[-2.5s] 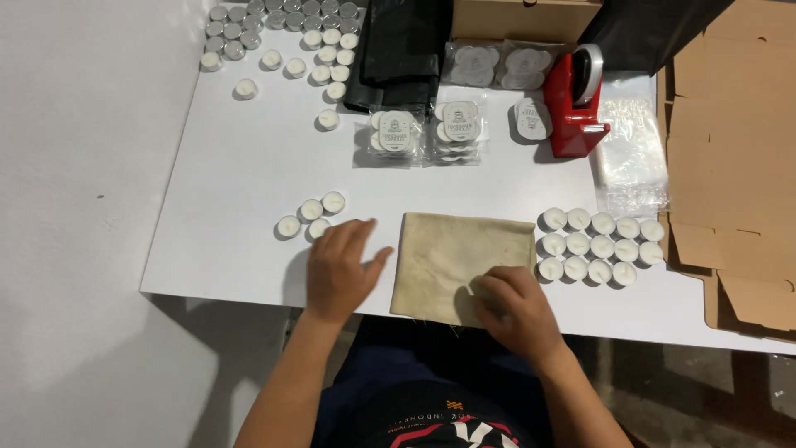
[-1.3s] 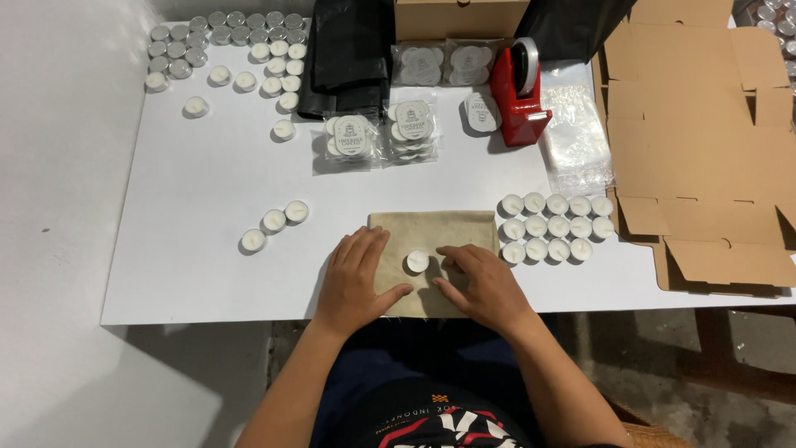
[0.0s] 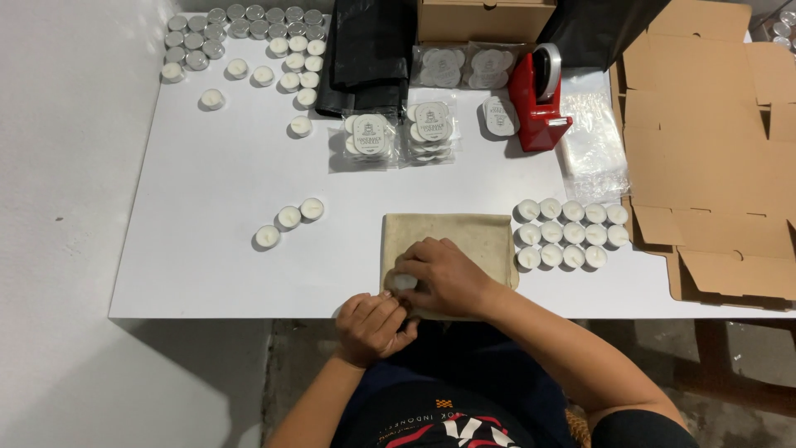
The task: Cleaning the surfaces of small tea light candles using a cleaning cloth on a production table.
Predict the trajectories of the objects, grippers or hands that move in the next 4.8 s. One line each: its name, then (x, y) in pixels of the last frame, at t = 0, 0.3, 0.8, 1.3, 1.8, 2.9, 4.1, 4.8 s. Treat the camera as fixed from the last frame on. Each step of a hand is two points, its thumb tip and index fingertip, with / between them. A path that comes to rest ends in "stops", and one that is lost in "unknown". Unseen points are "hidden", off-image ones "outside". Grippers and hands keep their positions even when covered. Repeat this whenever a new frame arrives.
white tea light candle: (404, 281) (405, 277) (418, 244) (410, 263) (415, 265) (451, 252) (444, 272) (438, 272)
left hand: (418, 317)/(404, 311) (417, 316)/(406, 308) (419, 317)/(409, 306) (418, 317)/(405, 308) (419, 315)/(408, 306) (419, 317)/(409, 305) (436, 299)/(427, 230) (436, 299)/(426, 230)
right hand: (403, 294)/(396, 271) (400, 287)/(396, 265) (414, 258)/(413, 236) (408, 278)/(407, 254) (413, 280)/(409, 255) (445, 265)/(442, 242) (437, 285)/(434, 263) (431, 286)/(430, 264)

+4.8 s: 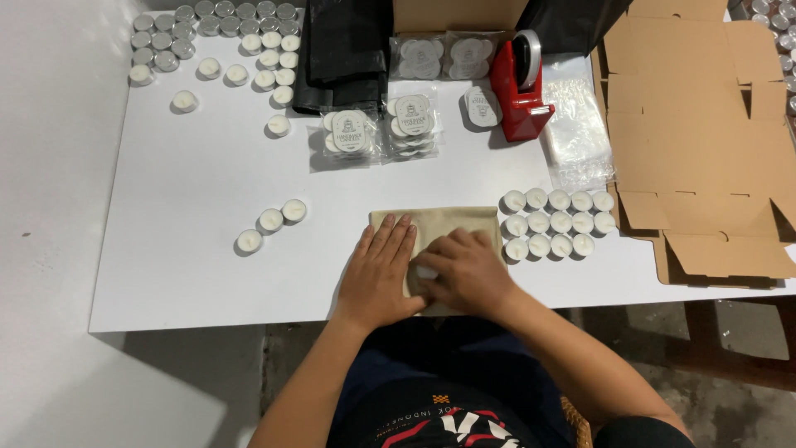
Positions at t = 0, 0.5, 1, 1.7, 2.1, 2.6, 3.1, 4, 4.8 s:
white tea light candle: (427, 270) (448, 232) (432, 257) (443, 241) (452, 229) (425, 273) (455, 224) (437, 247) (446, 229)
right hand: (421, 284)/(419, 261) (447, 245)/(444, 225) (427, 268)/(423, 246) (439, 251)/(435, 232) (451, 238)/(449, 219) (427, 274)/(420, 252) (455, 232)/(454, 213) (437, 255)/(442, 247) (446, 237)/(443, 221)

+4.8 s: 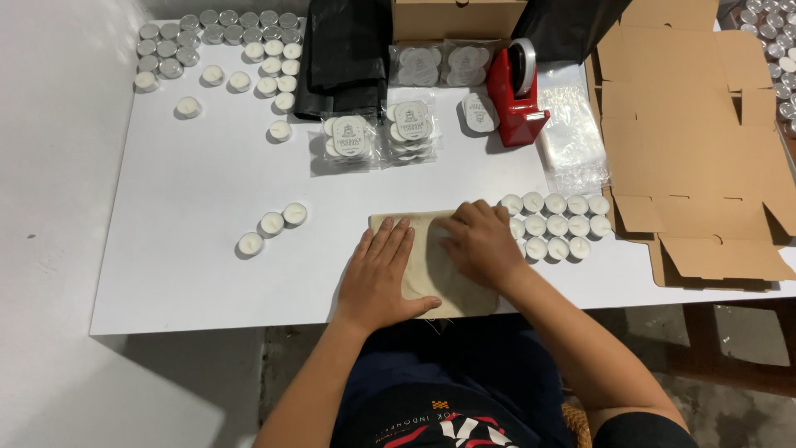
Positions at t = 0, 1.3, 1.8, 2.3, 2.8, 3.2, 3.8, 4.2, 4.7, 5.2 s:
white tea light candle: (444, 233) (447, 231) (417, 284) (448, 232) (421, 278) (418, 282) (420, 275) (420, 281) (455, 229) (421, 283)
left hand: (437, 303)/(411, 232) (435, 304)/(410, 231) (417, 297)/(410, 230) (436, 307)/(411, 231) (418, 304)/(410, 231) (420, 304)/(411, 230) (422, 304)/(411, 230) (423, 304)/(411, 230) (438, 308)/(411, 232) (423, 305)/(410, 231)
right hand: (445, 241)/(442, 225) (445, 239)/(439, 221) (415, 292)/(409, 280) (446, 241)/(441, 223) (419, 289)/(412, 271) (414, 293)/(409, 274) (425, 287)/(413, 267) (420, 289)/(413, 272) (449, 236)/(448, 223) (423, 291)/(421, 279)

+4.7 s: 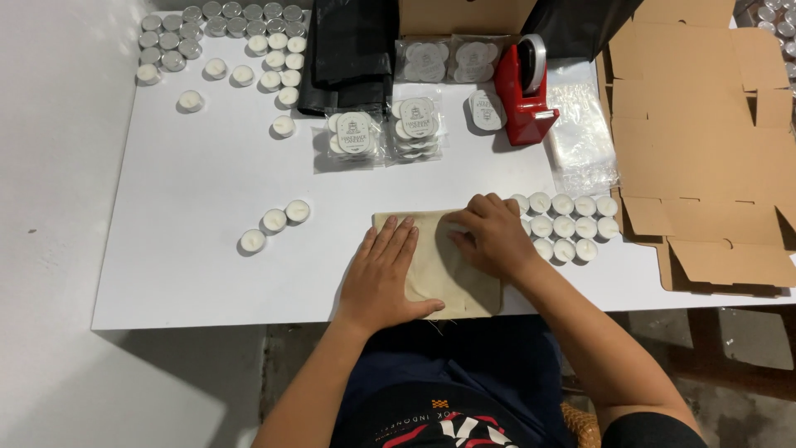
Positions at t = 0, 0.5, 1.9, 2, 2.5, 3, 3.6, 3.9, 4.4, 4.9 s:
white tea light candle: (459, 228) (424, 283) (462, 228) (465, 220) (439, 258) (444, 237) (443, 244) (438, 254) (437, 261) (439, 272)
right hand: (453, 235)/(452, 222) (427, 291)/(424, 279) (455, 240)/(451, 233) (462, 231)/(457, 222) (436, 269)/(438, 250) (441, 248)/(440, 227) (438, 253)/(435, 232) (433, 261)/(431, 242) (431, 267)/(432, 248) (436, 280)/(433, 260)

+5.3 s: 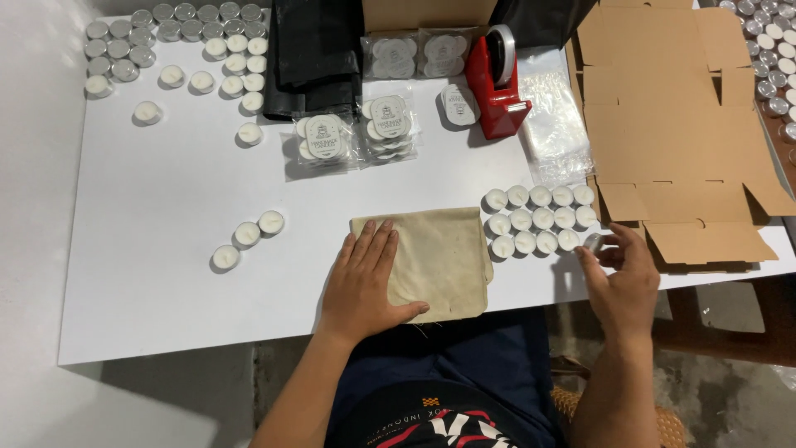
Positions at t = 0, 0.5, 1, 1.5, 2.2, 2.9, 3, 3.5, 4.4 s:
white tea light candle: (270, 223) (270, 223) (272, 221) (369, 245) (409, 269) (404, 275) (413, 254) (415, 242) (424, 226)
left hand: (427, 309)/(394, 233) (427, 307)/(395, 231) (287, 234)/(271, 207) (372, 256)/(375, 228) (418, 301)/(401, 224) (408, 296)/(397, 222) (419, 299)/(397, 223) (420, 300)/(397, 222) (425, 307)/(395, 222)
right hand: (578, 251)/(604, 229) (592, 258)/(607, 237) (471, 275)/(472, 269) (466, 280)/(466, 273) (407, 278)/(403, 254) (406, 280)/(401, 257) (414, 263)/(409, 240) (413, 263)/(408, 240) (422, 249)/(418, 228)

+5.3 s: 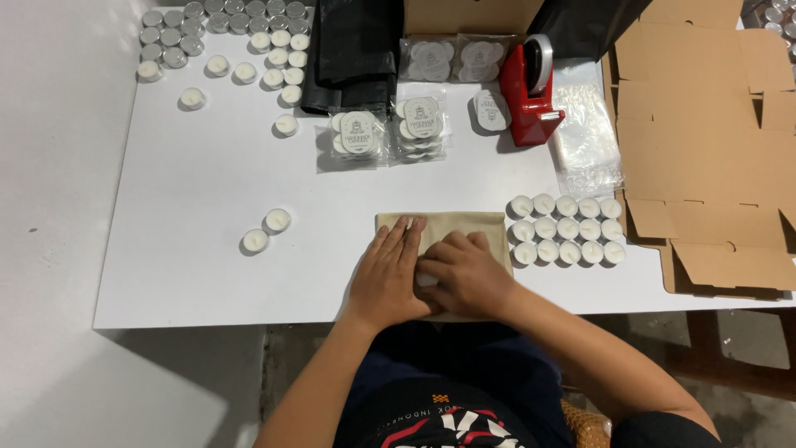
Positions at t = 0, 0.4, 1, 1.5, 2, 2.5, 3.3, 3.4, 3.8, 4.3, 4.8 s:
white tea light candle: (427, 277) (445, 243) (427, 275) (455, 226) (436, 242) (440, 243) (435, 246) (433, 264) (556, 220) (565, 222) (565, 222)
left hand: (433, 306)/(420, 220) (444, 309)/(419, 220) (434, 304)/(418, 221) (447, 310)/(420, 220) (449, 311)/(420, 221) (449, 312)/(422, 221) (452, 312)/(422, 221) (445, 311)/(422, 222) (452, 314)/(428, 233) (452, 309)/(430, 240) (407, 324)/(412, 290)
right hand: (427, 281)/(422, 259) (444, 255)/(441, 235) (433, 275)/(429, 259) (444, 242)/(442, 228) (437, 253)/(438, 229) (440, 245)/(436, 235) (432, 257)/(431, 234) (429, 274)/(429, 254) (545, 231)/(549, 206) (497, 270)/(506, 235) (448, 320)/(451, 278)

